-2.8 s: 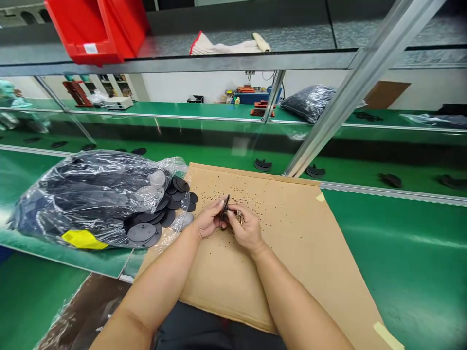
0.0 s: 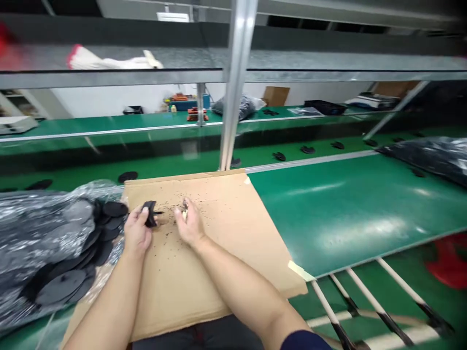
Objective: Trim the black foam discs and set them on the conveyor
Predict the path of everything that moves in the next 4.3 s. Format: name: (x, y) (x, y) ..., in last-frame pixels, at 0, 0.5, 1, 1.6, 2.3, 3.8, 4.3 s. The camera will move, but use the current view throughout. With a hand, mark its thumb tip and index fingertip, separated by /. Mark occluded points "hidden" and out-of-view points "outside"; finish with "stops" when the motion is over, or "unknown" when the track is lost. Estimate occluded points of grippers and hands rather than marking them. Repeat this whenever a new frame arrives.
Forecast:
small cutting pliers: (185, 209) (175, 215) (174, 215) (175, 215) (180, 213) (171, 225) (185, 210)
curved black piece with stem: (150, 214) (147, 210) (148, 210) (147, 211) (148, 207) (154, 219) (136, 212)
left hand: (154, 208)/(149, 205) (155, 206)/(153, 202) (156, 206)/(154, 204) (156, 205)/(152, 203) (153, 205)/(151, 203) (160, 210)/(162, 207) (140, 204)/(141, 202)
right hand: (178, 210)/(184, 197) (174, 217)/(174, 211) (176, 217)/(173, 211) (181, 220)/(175, 215) (178, 216)/(174, 212) (178, 229)/(173, 229) (179, 213)/(178, 209)

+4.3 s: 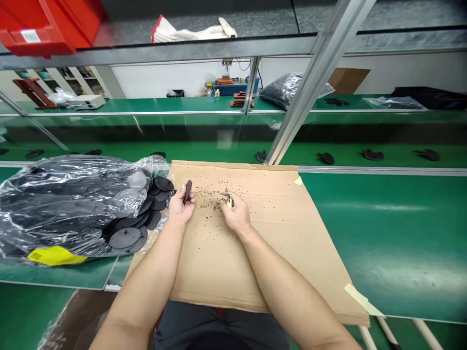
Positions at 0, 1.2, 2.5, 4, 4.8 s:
small cutting pliers: (228, 199) (211, 195) (228, 198) (226, 201) (222, 207)
curved black piece with stem: (188, 192) (188, 179) (200, 191) (204, 196) (207, 199)
left hand: (187, 184)/(188, 182) (175, 182)/(176, 183) (210, 195)/(206, 185) (211, 200)/(211, 193) (207, 194)/(208, 190)
right hand: (224, 201)/(221, 197) (203, 196)/(206, 192) (218, 197)/(220, 193) (213, 199)/(217, 202) (213, 204)/(210, 197)

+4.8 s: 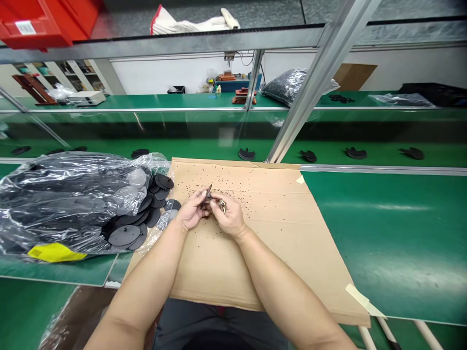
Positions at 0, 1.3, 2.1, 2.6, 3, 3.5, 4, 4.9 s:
small cutting pliers: (222, 206) (230, 196) (232, 195) (222, 198) (214, 201) (209, 200) (210, 202) (216, 201)
curved black piece with stem: (207, 197) hidden (172, 152) stops
black foam disc: (209, 195) hidden (172, 152) stops
curved black piece with stem: (247, 154) (247, 154) (251, 149) (201, 191) (185, 196) (184, 195) (185, 195) (189, 186)
left hand: (207, 193)/(208, 188) (195, 146)/(188, 135) (239, 148)/(235, 146) (197, 184)/(192, 179) (192, 189)/(188, 187) (194, 189)/(192, 186) (194, 190)/(191, 186) (191, 186)/(188, 185)
right hand: (213, 203)/(209, 196) (222, 192)/(220, 193) (226, 190)/(225, 193) unknown

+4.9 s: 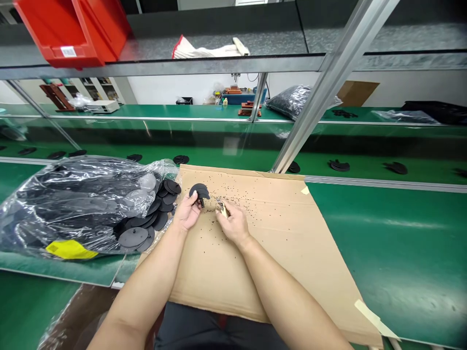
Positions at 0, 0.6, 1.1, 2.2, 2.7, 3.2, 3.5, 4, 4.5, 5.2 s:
small cutting pliers: (223, 208) (214, 214) (214, 215) (230, 197) (170, 185) (195, 177) (241, 199) (236, 206) stops
curved black piece with stem: (199, 192) (204, 203) (205, 206) (198, 193) (196, 197) (195, 201) (200, 197) (207, 197) (212, 204) (212, 204)
black foam disc: hidden hidden hidden hidden hidden (184, 181) (225, 203) (223, 199) (222, 212) (220, 208)
left hand: (199, 192)/(196, 191) (204, 196)/(205, 194) (206, 197)/(207, 196) (206, 192)/(201, 187) unknown
right hand: (218, 210)/(216, 201) (213, 218)/(210, 207) (217, 219)/(210, 210) (217, 199)/(218, 191) (177, 193)/(168, 186) (192, 182)/(188, 174) (228, 204)/(232, 195) (224, 206)/(226, 204) (226, 211)/(229, 209) (225, 207)/(228, 206)

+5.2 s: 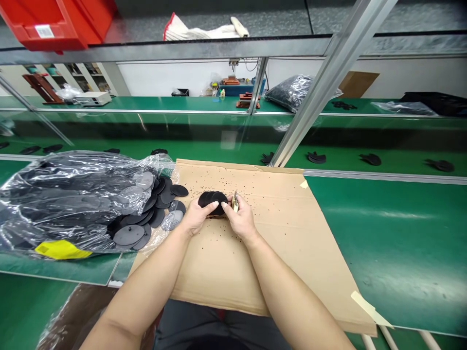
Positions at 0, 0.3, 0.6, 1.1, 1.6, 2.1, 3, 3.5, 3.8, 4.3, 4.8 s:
small cutting pliers: (235, 202) (231, 206) (232, 207) (234, 207) (232, 206) (227, 212) (243, 200) (249, 199) (252, 199) (249, 198) (245, 203)
curved black piece with stem: (209, 200) (210, 201) (210, 202) (210, 203) (209, 201) (212, 203) (190, 166) (185, 155) stops
black foam disc: (218, 203) (218, 205) (218, 206) (218, 208) (216, 204) (214, 201) (190, 166) (185, 155) stops
curved black piece with stem: (267, 158) (267, 158) (267, 158) (267, 158) (267, 158) (267, 158) (267, 158) (267, 158) (273, 155) (254, 147) (243, 203)
left hand: (218, 203)/(218, 195) (218, 205)/(219, 198) (219, 206)/(219, 199) (219, 207)/(219, 200) (216, 201)/(215, 195) (213, 200)/(217, 196) (198, 165)/(196, 158) (245, 158)/(243, 155) (259, 163)/(256, 165) (231, 154)/(227, 151) (216, 195)/(205, 187)
right hand: (223, 202)/(227, 202) (220, 205)/(222, 204) (219, 206)/(221, 206) (219, 205)/(223, 205) (220, 203)/(220, 205) (220, 209)/(216, 204) (234, 194)/(232, 196) (243, 192)/(239, 195) (246, 191)/(241, 195) (243, 191)/(239, 195) (234, 197)/(235, 197)

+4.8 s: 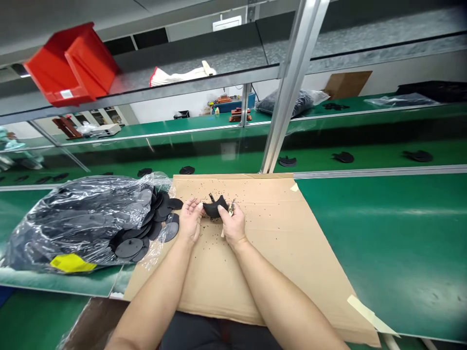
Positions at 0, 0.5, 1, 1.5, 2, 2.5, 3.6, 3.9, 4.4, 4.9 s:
small cutting pliers: (231, 210) (221, 214) (225, 210) (216, 212) (212, 215) (211, 215) (211, 219) (209, 221) (208, 223) (215, 215)
curved black piece with stem: (215, 207) (190, 203) (201, 214) (192, 207) (191, 208) (190, 207) (193, 208) (193, 212) (194, 214) (189, 211)
left hand: (202, 204)/(195, 198) (193, 200)/(191, 200) (206, 209)/(203, 203) (194, 199)/(193, 201) (194, 200)/(193, 201) (192, 198)/(191, 201) (196, 201)/(197, 201) (199, 205)/(201, 203) (200, 205)/(202, 204) (196, 205)/(200, 203)
right hand: (220, 205)/(222, 205) (209, 211)/(219, 206) (215, 210)/(217, 204) (210, 213)/(211, 205) (209, 218)/(212, 213) (216, 221)/(211, 215) (211, 223)/(208, 214) (210, 226)/(206, 216) (213, 228)/(208, 225) (207, 219)/(207, 215)

